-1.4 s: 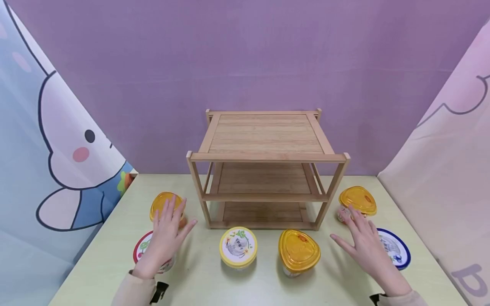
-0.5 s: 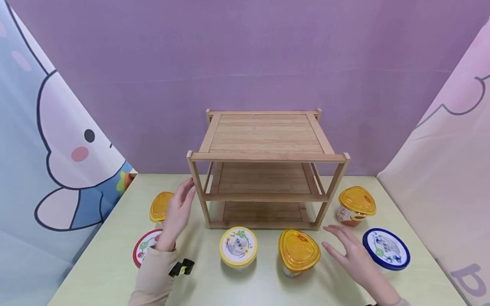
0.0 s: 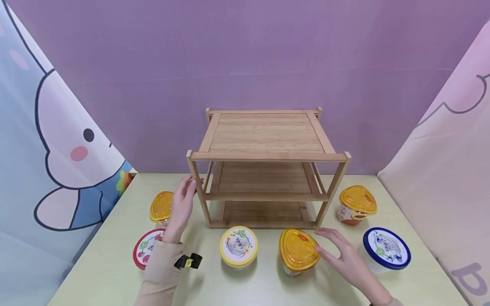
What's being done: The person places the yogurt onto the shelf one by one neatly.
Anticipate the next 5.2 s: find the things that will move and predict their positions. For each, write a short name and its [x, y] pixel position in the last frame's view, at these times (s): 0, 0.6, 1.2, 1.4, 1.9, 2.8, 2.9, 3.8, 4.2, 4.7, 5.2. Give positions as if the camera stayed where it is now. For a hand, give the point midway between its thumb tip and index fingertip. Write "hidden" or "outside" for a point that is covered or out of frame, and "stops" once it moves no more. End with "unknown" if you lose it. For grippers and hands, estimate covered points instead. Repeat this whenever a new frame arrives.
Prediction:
peach yogurt cup with orange lid: [299, 252] [299, 251] [295, 247] [295, 246] [295, 245] [296, 245] [296, 245] [298, 236] [299, 224] [293, 209] [281, 187]
right hand: [315, 242] [302, 255] [298, 251] [297, 250] [296, 249] [300, 251] [300, 251] [304, 239] [305, 225] [301, 209] [289, 185]

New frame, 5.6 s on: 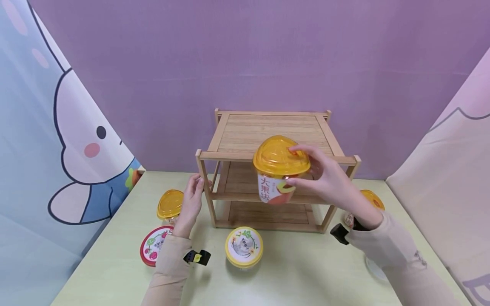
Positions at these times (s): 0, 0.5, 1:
peach yogurt cup with orange lid: [279, 169] [267, 150] [256, 133]
right hand: [288, 167] [276, 143] [264, 124]

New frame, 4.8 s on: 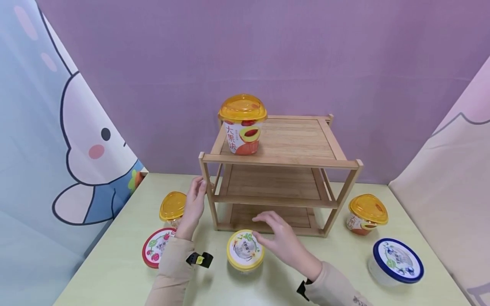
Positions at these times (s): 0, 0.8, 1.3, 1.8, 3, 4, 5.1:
right hand: [251, 228] [251, 249] [248, 255] [245, 261] [252, 257] [253, 252] [246, 254]

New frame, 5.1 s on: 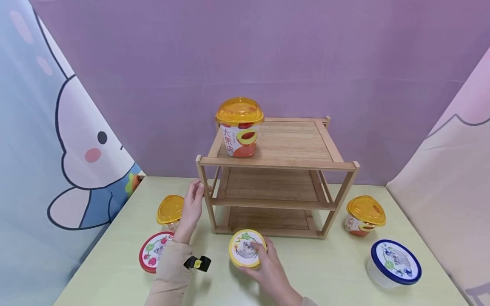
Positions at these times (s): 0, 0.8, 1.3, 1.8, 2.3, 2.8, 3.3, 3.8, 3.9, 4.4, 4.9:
white yogurt tub with yellow-rimmed lid: [247, 250] [251, 248] [253, 247] [253, 247] [252, 247] [252, 248] [258, 241] [275, 224] [279, 219] [298, 199] [315, 167]
right hand: [244, 257] [251, 256] [254, 255] [253, 254] [252, 253] [250, 252] [258, 244] [278, 227] [282, 222] [303, 197] [322, 162]

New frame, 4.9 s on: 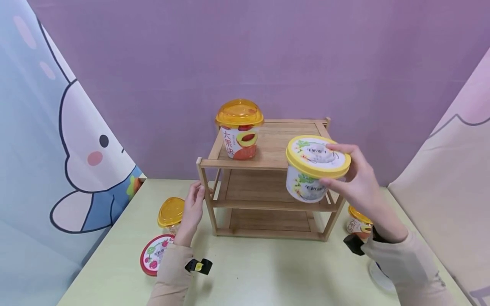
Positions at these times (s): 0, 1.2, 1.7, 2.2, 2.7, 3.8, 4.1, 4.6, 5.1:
white yogurt tub with yellow-rimmed lid: [315, 168] [316, 133] stops
right hand: [321, 163] [322, 123] [323, 125] [322, 126] [325, 124] [365, 148] [372, 166] [381, 201] [386, 230]

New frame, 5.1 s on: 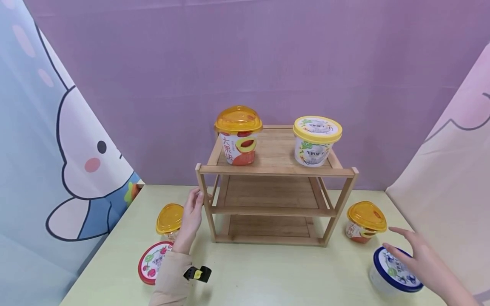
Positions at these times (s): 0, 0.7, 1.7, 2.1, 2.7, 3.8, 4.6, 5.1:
white yogurt tub with blue-rimmed lid: [395, 271] [391, 271] [387, 268] [386, 268] [384, 267] [383, 268] [369, 256] [337, 243]
right hand: [386, 236] [387, 258] [384, 263] [381, 261] [380, 258] [383, 265] [368, 253] [334, 241]

